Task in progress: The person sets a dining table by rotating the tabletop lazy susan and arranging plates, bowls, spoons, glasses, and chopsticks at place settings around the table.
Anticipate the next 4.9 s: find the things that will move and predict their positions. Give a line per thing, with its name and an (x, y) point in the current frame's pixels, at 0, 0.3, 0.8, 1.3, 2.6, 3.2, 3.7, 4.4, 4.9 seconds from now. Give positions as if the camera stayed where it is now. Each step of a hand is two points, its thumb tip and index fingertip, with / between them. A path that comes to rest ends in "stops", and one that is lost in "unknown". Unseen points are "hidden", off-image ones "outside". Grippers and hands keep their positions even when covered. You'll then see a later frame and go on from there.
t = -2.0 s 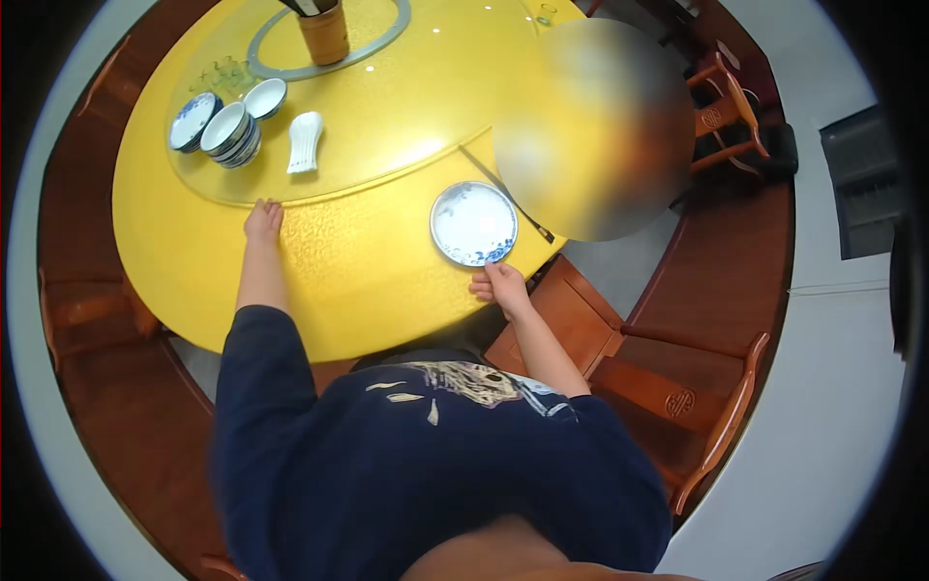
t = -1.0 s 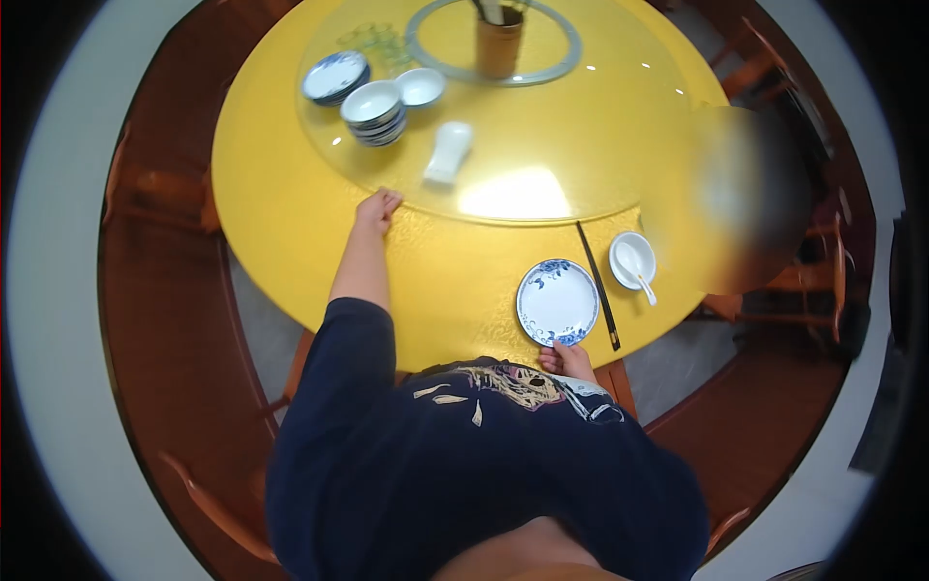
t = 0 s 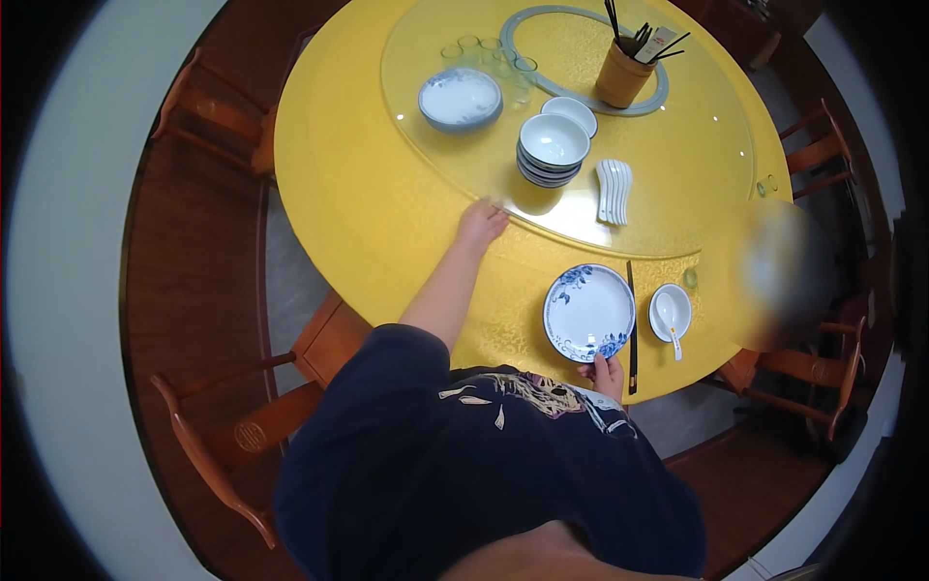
blue floral plate: (589, 312) (541, 242) (501, 126) (505, 131) stops
pair of black chopsticks: (633, 331) (633, 331) (633, 331) (633, 331) (633, 331) (625, 307) (636, 277) outside (660, 35)
left hand: (488, 199)/(490, 199) (478, 200)/(488, 199) (488, 218)/(481, 203) stops
right hand: (598, 354)/(591, 351) (565, 287)/(554, 283) (520, 155)/(512, 161) (522, 156)/(513, 164) (655, 351)/(657, 353) (623, 356)/(624, 355) (625, 320)/(634, 316) outside (659, 2)/(674, 5)

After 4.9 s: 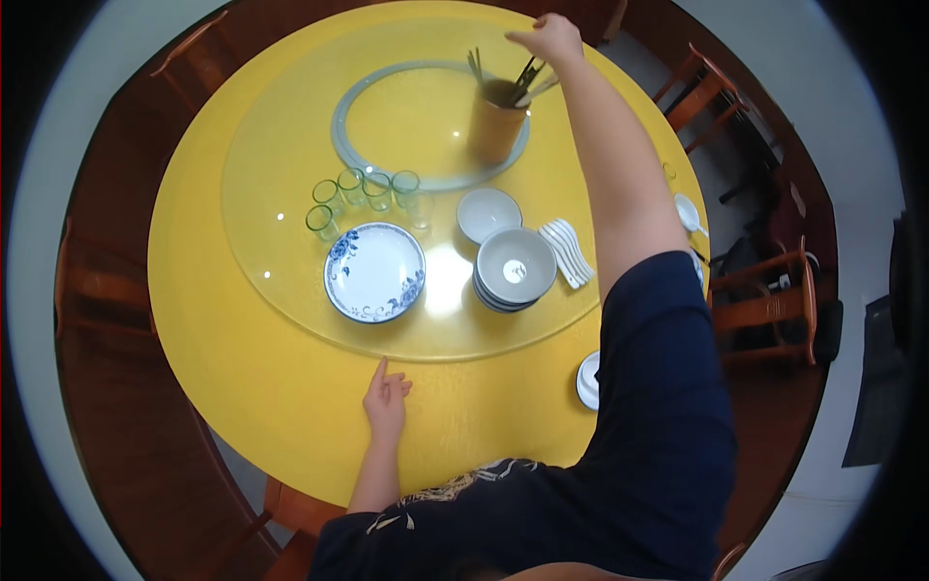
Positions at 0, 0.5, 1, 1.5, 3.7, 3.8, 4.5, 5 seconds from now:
white ceramic spoon: (605, 389) (605, 389) (605, 389) (608, 387) (577, 254) (579, 255) hidden hidden
left hand: (394, 379)/(384, 360) (396, 378)/(389, 362) (396, 380)/(393, 364) (396, 376)/(393, 362) (400, 406)/(396, 399) stops
right hand: (520, 35)/(539, 32) (684, 49)/(687, 54) (726, 355)/(727, 348) (622, 412)/(622, 417) (602, 285)/(600, 270) (609, 274)/(608, 255) (619, 351)/(644, 312) (615, 338)/(631, 314)

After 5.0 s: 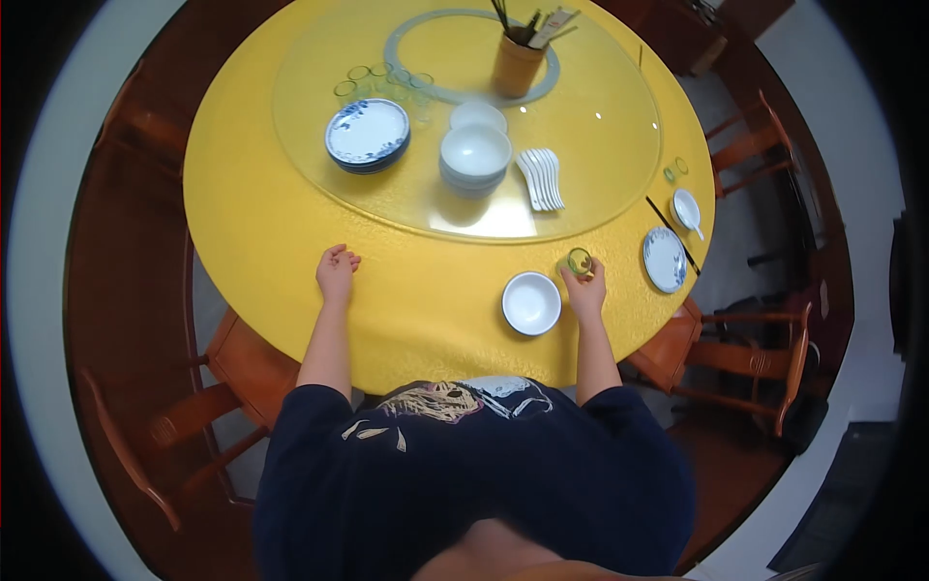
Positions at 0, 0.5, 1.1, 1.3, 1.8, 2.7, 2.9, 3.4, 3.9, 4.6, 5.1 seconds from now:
small green drinking glass: (579, 263) (523, 87) (452, 84) stops
small white bowl: (531, 302) (531, 302) (531, 302) (531, 302) (531, 302) (532, 305) (553, 277) (529, 114) (482, 115) (483, 106) (483, 106)
left hand: (344, 252)/(344, 246) (347, 260)/(349, 254) (348, 258)/(349, 254) (348, 258)/(349, 255) (348, 258)/(350, 255) (357, 274)/(360, 269) (357, 274)/(360, 270) (357, 269)/(360, 267) (356, 268)/(360, 265) (359, 272)/(363, 269) (372, 191)/(382, 196)
right hand: (564, 271)/(590, 259) (520, 98)/(541, 82) (451, 94)/(465, 77) (450, 99)/(460, 82) (465, 93)/(482, 64) (542, 323)/(539, 323) (561, 297)/(554, 299) (550, 124)/(550, 130) (501, 123)/(502, 128) (572, 156)/(557, 169) (529, 460)/(524, 457)

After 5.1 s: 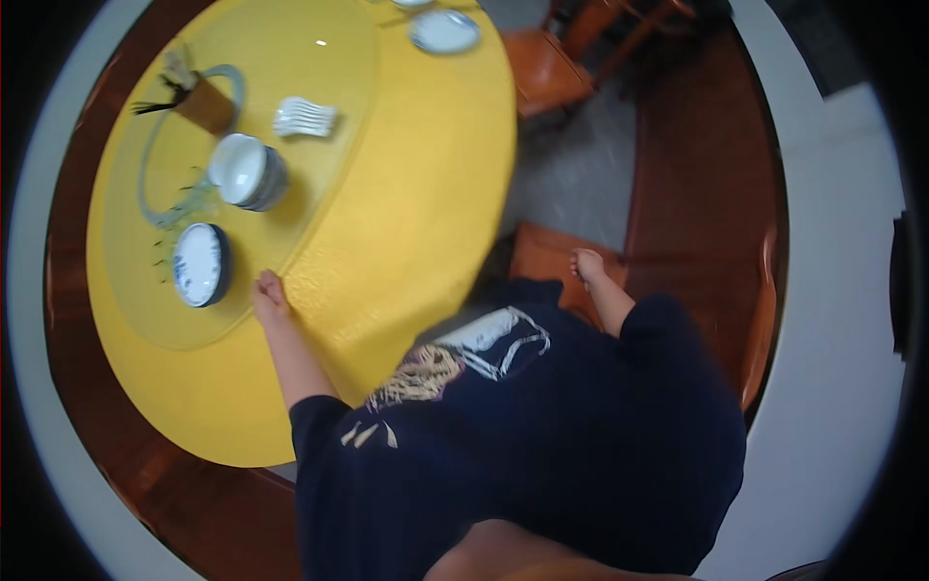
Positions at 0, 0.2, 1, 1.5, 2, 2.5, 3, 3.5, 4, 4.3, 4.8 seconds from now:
round glass lazy susan: (225, 153) (231, 160) (229, 147) (206, 161) (200, 147) (171, 133) (136, 172) (131, 194) (120, 175) (115, 166) (102, 167)
blue floral plate: (444, 32) (444, 32) (444, 32) (444, 32) (446, 84) (435, 85) (258, 164) (204, 215) stops
left hand: (253, 282)/(262, 275) (251, 283)/(258, 276) (251, 297)/(258, 291) (262, 279)/(266, 273) (267, 265)/(270, 259) (270, 250)/(274, 246) (267, 212)/(275, 203) (284, 195)/(296, 191) (284, 187)/(298, 186) stops
right hand: (576, 250)/(571, 253) (563, 323)/(564, 328) (523, 100)/(523, 105) (518, 109)/(517, 114) (481, 76)/(487, 87) (473, 69)/(475, 74) (290, 108)/(294, 116) (220, 187)/(228, 189) (219, 188)/(235, 194) stops

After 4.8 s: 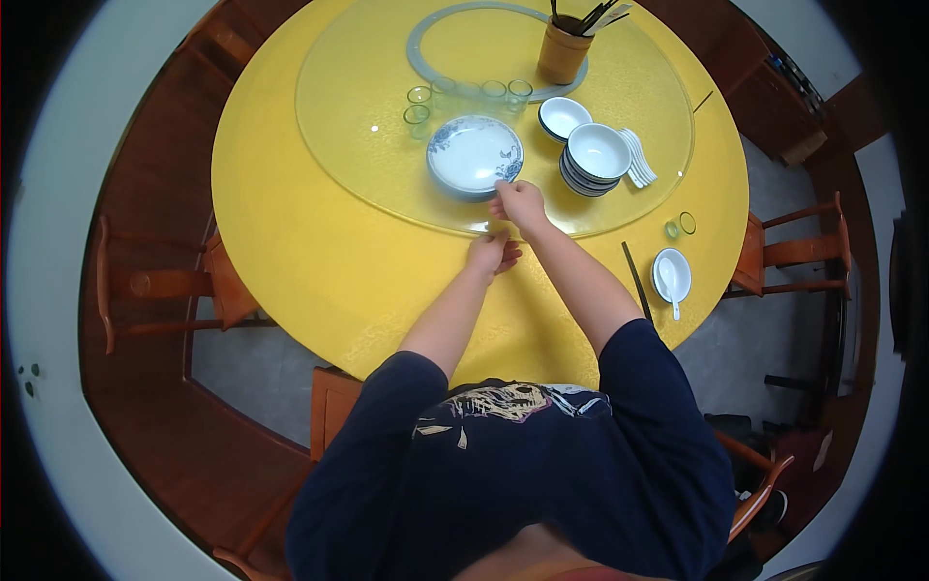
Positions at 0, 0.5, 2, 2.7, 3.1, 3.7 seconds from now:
round glass lazy susan: (495, 84) (491, 86) (590, 156) stops
right hand: (499, 183)/(499, 194) (499, 183)/(499, 195) (747, 556)/outside (699, 529)/(683, 538) (713, 534)/(699, 540) outside/(683, 571)

